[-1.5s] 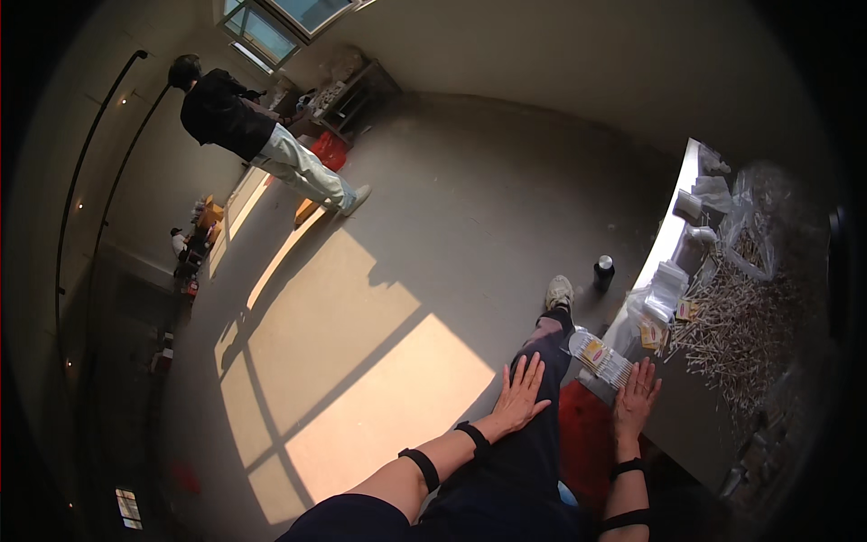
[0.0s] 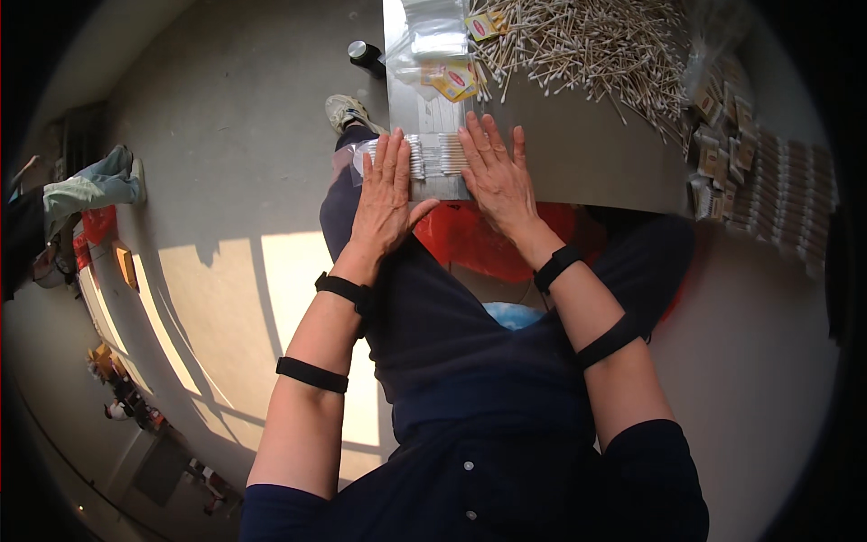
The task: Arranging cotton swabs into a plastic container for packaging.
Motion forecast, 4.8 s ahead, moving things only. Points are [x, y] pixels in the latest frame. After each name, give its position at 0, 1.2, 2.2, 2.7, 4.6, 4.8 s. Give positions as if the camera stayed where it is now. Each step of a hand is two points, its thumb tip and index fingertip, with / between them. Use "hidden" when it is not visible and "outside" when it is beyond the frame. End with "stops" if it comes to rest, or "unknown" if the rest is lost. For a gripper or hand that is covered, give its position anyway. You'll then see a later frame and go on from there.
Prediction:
clear swab bag with yellow label: [379, 159] [381, 157] [401, 163] [391, 166] [388, 158] [388, 158]
row of cotton swabs: [439, 154] [421, 153] hidden hidden hidden hidden
wooden cotton swab: hidden hidden hidden hidden [537, 123] [536, 213]
left hand: [435, 201]/[405, 138] [439, 201]/[407, 137] [373, 151]/[376, 148] [348, 157]/[337, 146] [507, 163]/[497, 130] [494, 177]/[480, 140]
right hand: [464, 170]/[461, 130] [431, 171]/[428, 131] [442, 149]/[439, 120] [455, 152]/[450, 130] [554, 141]/[559, 136] [562, 210]/[565, 203]

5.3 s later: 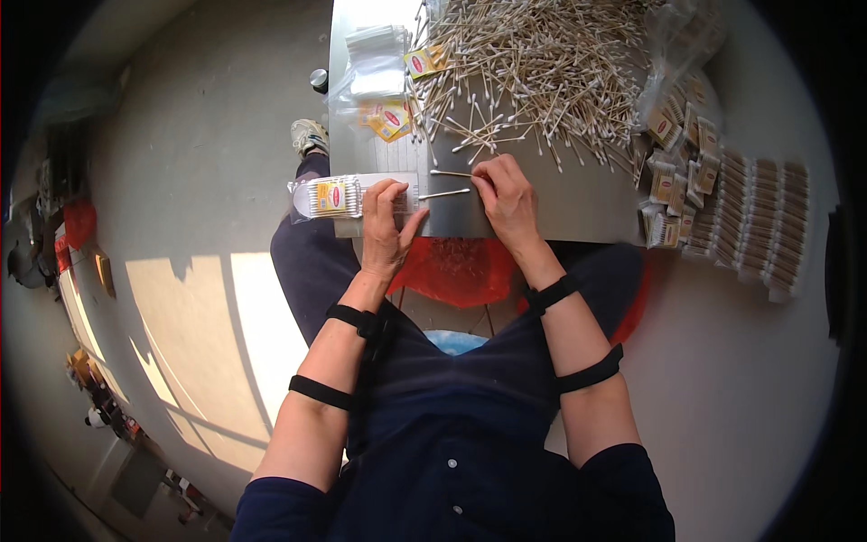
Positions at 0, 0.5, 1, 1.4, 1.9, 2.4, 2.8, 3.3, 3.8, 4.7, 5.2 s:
bunch of cotton swabs: [443, 194] [438, 194] [449, 197] [459, 199] [460, 196] [458, 206] [458, 205] [461, 200] stops
left hand: [422, 209]/[403, 183] [434, 204]/[435, 189] [434, 203]/[436, 190] [447, 204]/[452, 187] [446, 201]/[452, 190] [447, 210]/[452, 190] [448, 211]/[454, 184] stops
right hand: [478, 180]/[481, 172] [449, 178]/[459, 172] [476, 189]/[482, 188] [510, 171]/[518, 171] [501, 172]/[502, 167] [488, 179]/[489, 164] [485, 171]/[488, 163] [472, 173]/[474, 164] [490, 163]/[492, 160] [478, 163]/[476, 151] [482, 171]/[486, 165]

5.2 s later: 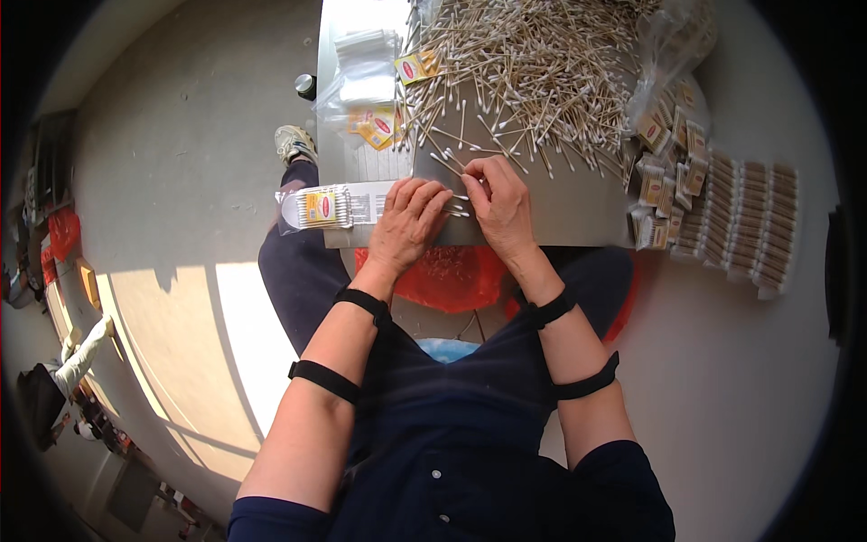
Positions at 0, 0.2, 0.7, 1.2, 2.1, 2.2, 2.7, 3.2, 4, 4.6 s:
wooden cotton swab: [461, 165] [467, 256] hidden hidden hidden hidden hidden hidden hidden hidden
right hand: [472, 179]/[475, 173] [478, 262]/[481, 254] [471, 185]/[474, 176] [474, 184]/[476, 179] [451, 163]/[459, 163] [460, 169]/[468, 168] [451, 167]/[457, 162] [460, 172]/[463, 166] [466, 157]/[472, 157] [475, 169]/[484, 169]

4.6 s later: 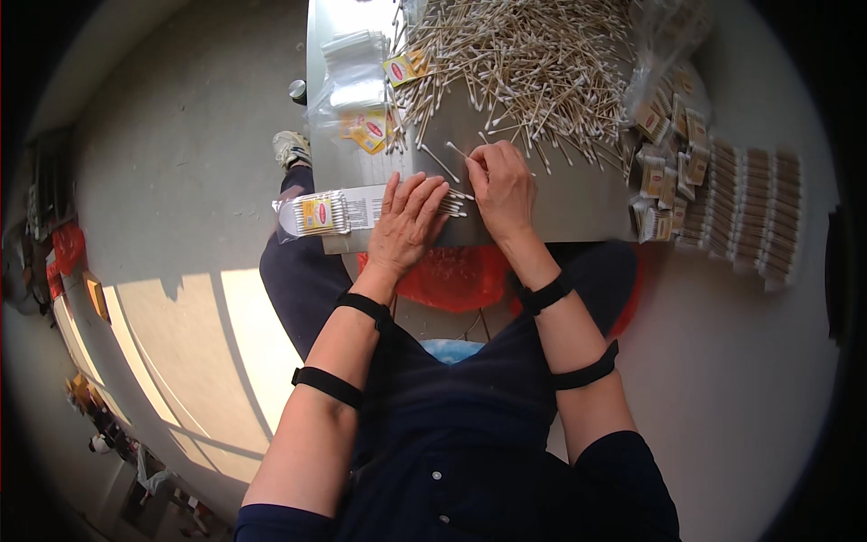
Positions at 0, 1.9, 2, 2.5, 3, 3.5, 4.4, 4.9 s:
wooden cotton swab: hidden [496, 152] [500, 178] hidden hidden hidden hidden hidden
right hand: [471, 168]/[481, 168] [494, 155]/[501, 157] [502, 190]/[510, 178] [507, 183]/[510, 178] [495, 163]/[496, 154] [468, 159]/[472, 153] [466, 200]/[472, 196] [469, 204]/[475, 199]

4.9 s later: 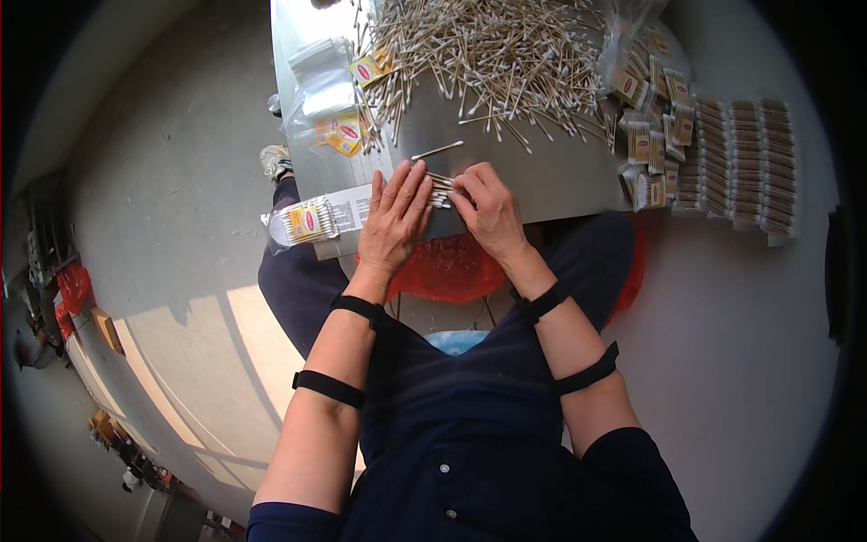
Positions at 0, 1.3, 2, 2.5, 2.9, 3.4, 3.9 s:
bunch of cotton swabs: [436, 191] [438, 192] [426, 188] [425, 180] [409, 185] [432, 181] [429, 183]
wooden cotton swab: [438, 150] [440, 172] hidden hidden hidden hidden hidden
left hand: [427, 207]/[430, 175] [427, 209]/[430, 172] [417, 220]/[410, 171] [430, 200]/[401, 147] [418, 215]/[386, 169] [443, 236]/[432, 172] [437, 232]/[413, 172]
right hand: [456, 194]/[461, 187] [445, 172]/[447, 165] [451, 186]/[451, 176] [476, 184]/[470, 166] [435, 181]/[418, 162] [431, 225]/[444, 170] [456, 199]/[460, 162]

